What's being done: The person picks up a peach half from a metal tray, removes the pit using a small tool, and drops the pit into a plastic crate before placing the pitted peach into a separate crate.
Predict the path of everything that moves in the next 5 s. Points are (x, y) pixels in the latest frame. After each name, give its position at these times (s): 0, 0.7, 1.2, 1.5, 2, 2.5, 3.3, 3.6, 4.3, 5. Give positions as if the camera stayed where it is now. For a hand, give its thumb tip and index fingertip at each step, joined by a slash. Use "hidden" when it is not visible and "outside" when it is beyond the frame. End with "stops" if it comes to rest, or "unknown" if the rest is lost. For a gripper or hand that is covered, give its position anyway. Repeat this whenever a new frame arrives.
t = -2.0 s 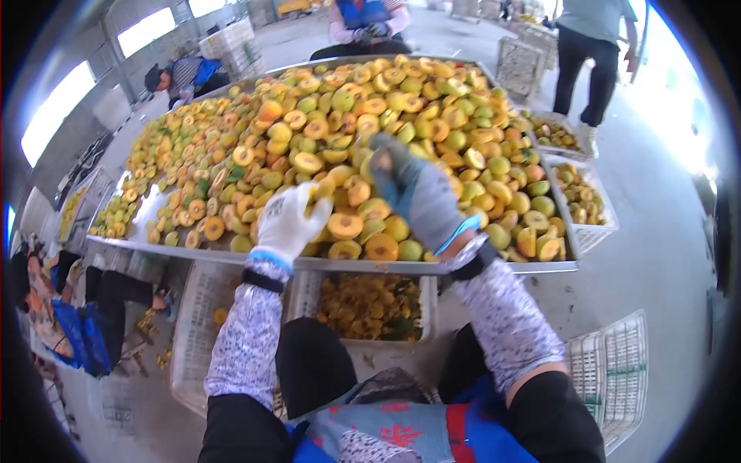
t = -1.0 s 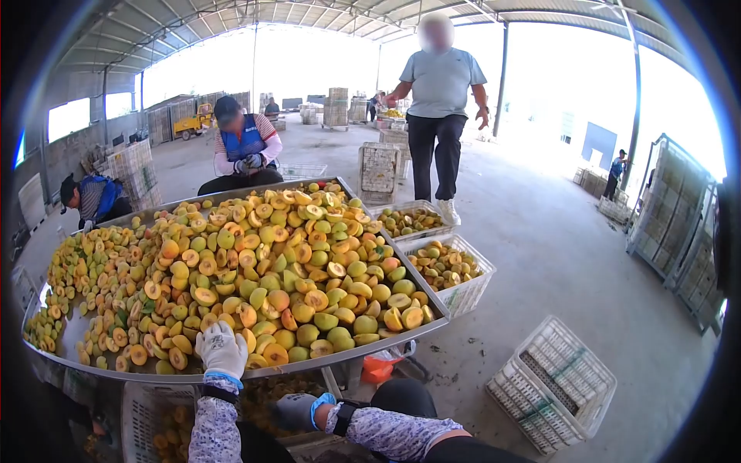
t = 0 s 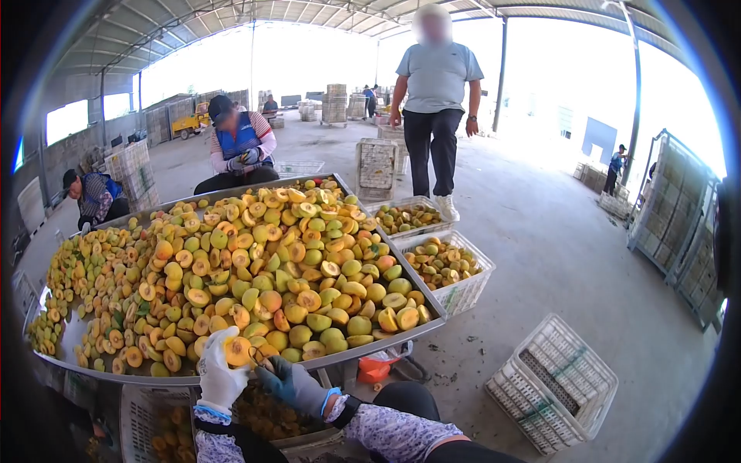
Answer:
small metal loop pitting tool: (259, 358) (281, 347) (266, 352) (255, 358) (261, 363) (263, 365) (255, 389) hidden hidden hidden
yellow-orange peach half: (237, 351) (261, 356) (236, 341) (247, 351) (248, 354) (254, 351) (243, 377) (159, 395) hidden hidden
left hand: (247, 364)/(234, 334) (270, 373)/(258, 335) (218, 335)/(230, 319) (221, 333)/(249, 327) (224, 339)/(248, 331) (232, 336)/(254, 328) (213, 346)/(239, 358) (132, 372)/(150, 370) (275, 353)/(271, 340) (274, 359)/(264, 350)
right hand: (259, 374)/(262, 372) (272, 353)/(268, 375) (264, 364)/(264, 367) (255, 372)/(262, 368) (259, 377)/(265, 373) (260, 369)/(256, 381) (259, 412)/(259, 415) (272, 408)/(279, 401) (288, 425)/(296, 422) (291, 427)/(296, 423)

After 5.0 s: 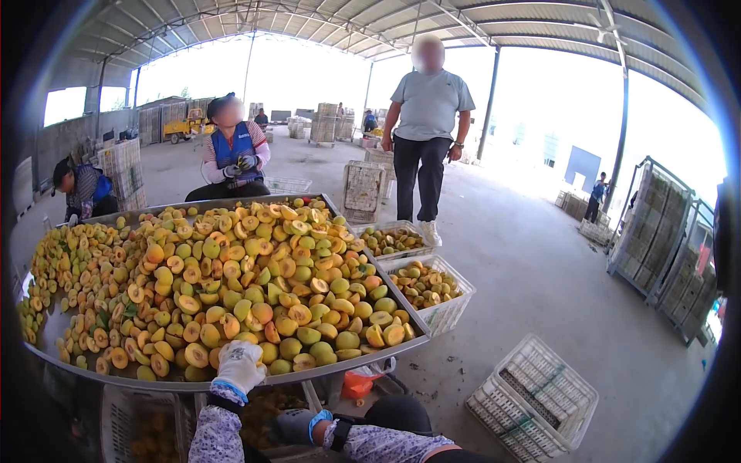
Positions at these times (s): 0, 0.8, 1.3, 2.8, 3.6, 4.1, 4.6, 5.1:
small metal loop pitting tool: hidden hidden hidden (264, 361) (245, 367) (246, 373) (246, 382) (240, 383)
yellow-green peach half: hidden hidden hidden (249, 356) (236, 360) (237, 365) (242, 373) (242, 377)
left hand: (265, 369)/(256, 360) (247, 368)/(243, 348) (251, 355)/(242, 343) (232, 347)/(235, 340) (207, 342)/(228, 341) (209, 343)/(233, 346) (226, 342)/(249, 365) (218, 344)/(237, 371)
right hand: (280, 437)/(284, 433) (276, 433)/(283, 429) (265, 430)/(279, 428) (252, 365)/(253, 377) (240, 379)/(247, 378) (242, 384)/(244, 388) (245, 386)/(256, 411) (247, 388)/(260, 417)

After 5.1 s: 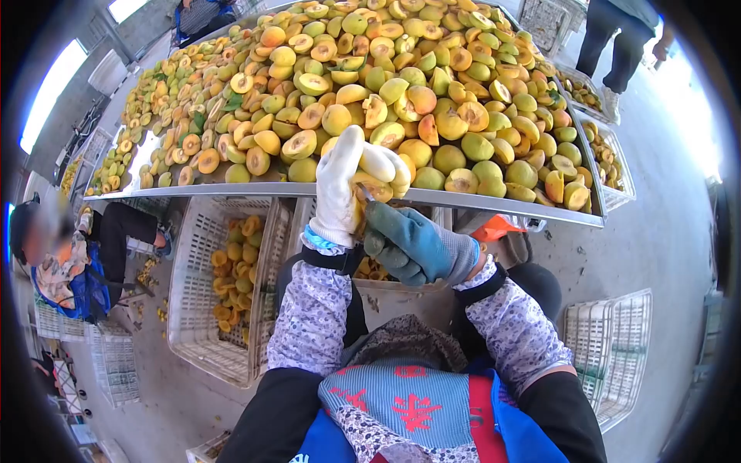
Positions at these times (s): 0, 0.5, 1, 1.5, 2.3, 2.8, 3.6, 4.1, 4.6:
small metal loop pitting tool: (366, 196) (373, 185) (380, 176) (387, 167) (381, 181) (377, 186) (376, 196) (375, 202) (370, 205)
yellow-green peach half: (372, 188) (231, 204) hidden hidden hidden hidden hidden hidden hidden
yellow peach half: hidden hidden hidden (379, 158) (374, 170) (366, 175) (373, 181) (381, 192) (379, 189)
left hand: (345, 128)/(367, 176) (197, 165)/(230, 167) (325, 138)/(303, 121) (351, 121)/(378, 103) (386, 155)/(365, 122) (340, 141)/(355, 126) (357, 139)/(378, 126) (382, 145)/(408, 145) (362, 142)/(393, 131)
right hand: (375, 207)/(379, 257) (387, 242)/(403, 242) (374, 237)/(382, 230) (377, 188)/(385, 189) (374, 200)/(373, 201) (377, 204)/(381, 204) (370, 211)/(373, 220) (381, 207)/(384, 258) (377, 216)/(378, 258)

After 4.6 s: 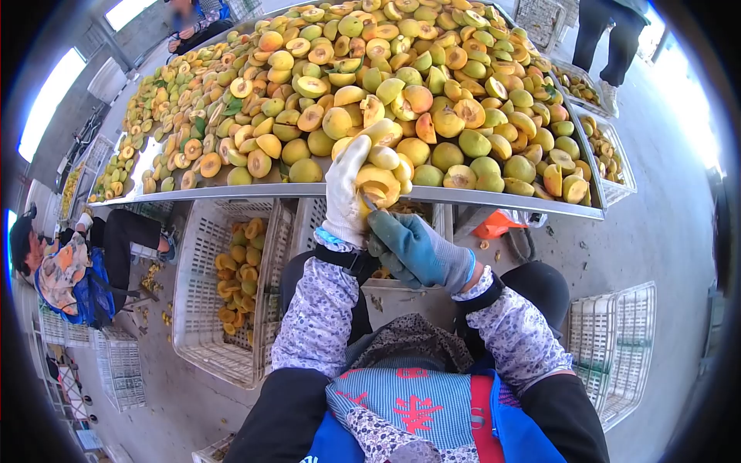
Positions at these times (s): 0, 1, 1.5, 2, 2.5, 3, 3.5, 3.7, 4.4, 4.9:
small metal loop pitting tool: (369, 203) (425, 156) (386, 195) (363, 225) hidden hidden hidden (371, 194) (384, 169) (383, 179)
yellow peach half: (377, 186) (393, 172) (360, 228) hidden hidden hidden hidden hidden hidden hidden
yellow-green peach half: hidden hidden hidden hidden hidden hidden (225, 144) (278, 132) (371, 155) (377, 161)
left hand: (359, 140)/(390, 129) (363, 161)/(362, 147) (368, 220)/(372, 192) (211, 186)/(196, 186) (239, 175)/(224, 157) (250, 173)/(228, 142) (227, 145)/(215, 124) (277, 125)/(272, 110) (333, 129)/(375, 121) (356, 133)/(378, 133)
right hand: (376, 213)/(378, 254) (396, 180)/(401, 168) (369, 219)/(365, 209) (362, 245)/(376, 243) (359, 249)/(368, 236) (360, 253)/(368, 240) (357, 241)/(367, 229) (361, 206)/(369, 204) (382, 189)/(391, 190) (378, 194)/(380, 196)

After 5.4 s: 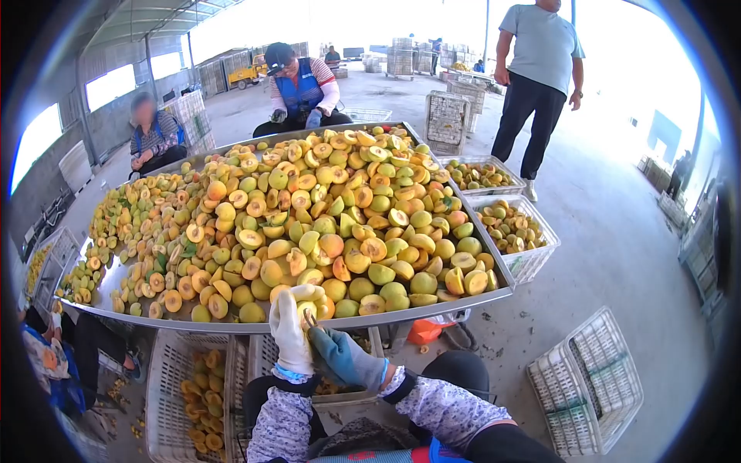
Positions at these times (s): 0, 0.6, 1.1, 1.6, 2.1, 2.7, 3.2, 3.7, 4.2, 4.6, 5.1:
small metal loop pitting tool: (310, 319) (300, 336) (301, 356) (275, 345) (281, 332) (288, 314) (300, 313) (308, 329) (303, 331) (296, 331) (308, 336)
yellow-green peach half: (307, 313) (305, 323) (268, 319) (248, 331) hidden hidden hidden hidden hidden hidden hidden
yellow-orange peach half: hidden hidden hidden hidden (191, 289) (269, 297) (293, 308) (301, 317) (300, 319) (296, 319) (309, 325)
left hand: (281, 292)/(308, 291) (299, 293)/(320, 323) (240, 287)/(266, 296) (219, 308)/(247, 301) (201, 287)/(190, 285) (258, 279)/(262, 285) (265, 288)/(294, 279) (288, 288)/(312, 303) (282, 289)/(309, 305) (271, 292)/(302, 304) (299, 293)/(319, 319)
right hand: (312, 333)/(308, 351) (307, 343)/(314, 373) (300, 362)/(307, 370) (277, 360)/(284, 361) (299, 382)/(310, 375) (288, 332)/(293, 329) (299, 327)/(308, 328) (306, 339)/(312, 340) (302, 335)/(309, 359) (300, 335)/(308, 367) (305, 345)/(310, 369)

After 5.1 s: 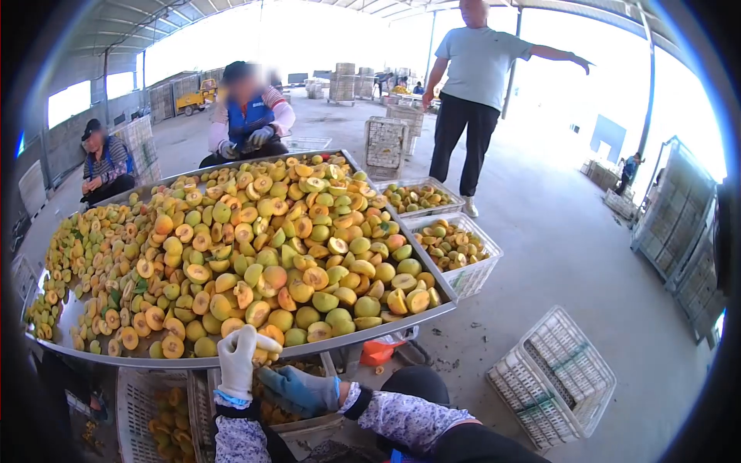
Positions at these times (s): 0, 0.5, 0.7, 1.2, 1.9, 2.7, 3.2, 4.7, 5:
small metal loop pitting tool: (262, 366) (258, 373) (256, 376) (252, 382) (255, 372) (258, 361) (250, 343) (250, 372) (253, 369)
yellow-orange peach half: (262, 354) (266, 364) (272, 371) (239, 367) (121, 375) hidden hidden hidden hidden
yellow peach half: hidden hidden hidden hidden hidden (200, 329) (239, 339) (252, 354) (254, 355)
left hand: (249, 324)/(270, 349) (258, 334)/(276, 362) (272, 344)/(284, 367) (207, 340)/(233, 347) (132, 368)/(124, 369) (182, 323)/(190, 307) (214, 322)/(239, 310) (243, 329)/(261, 338) (243, 329)/(262, 338)
right hand: (261, 375)/(268, 397) (264, 370)/(270, 399) (268, 383)/(277, 407) (254, 390)/(261, 399) (276, 387)/(289, 382) (255, 371)/(263, 369) (249, 356)/(255, 356) (254, 372)/(266, 401) (253, 370)/(267, 401)

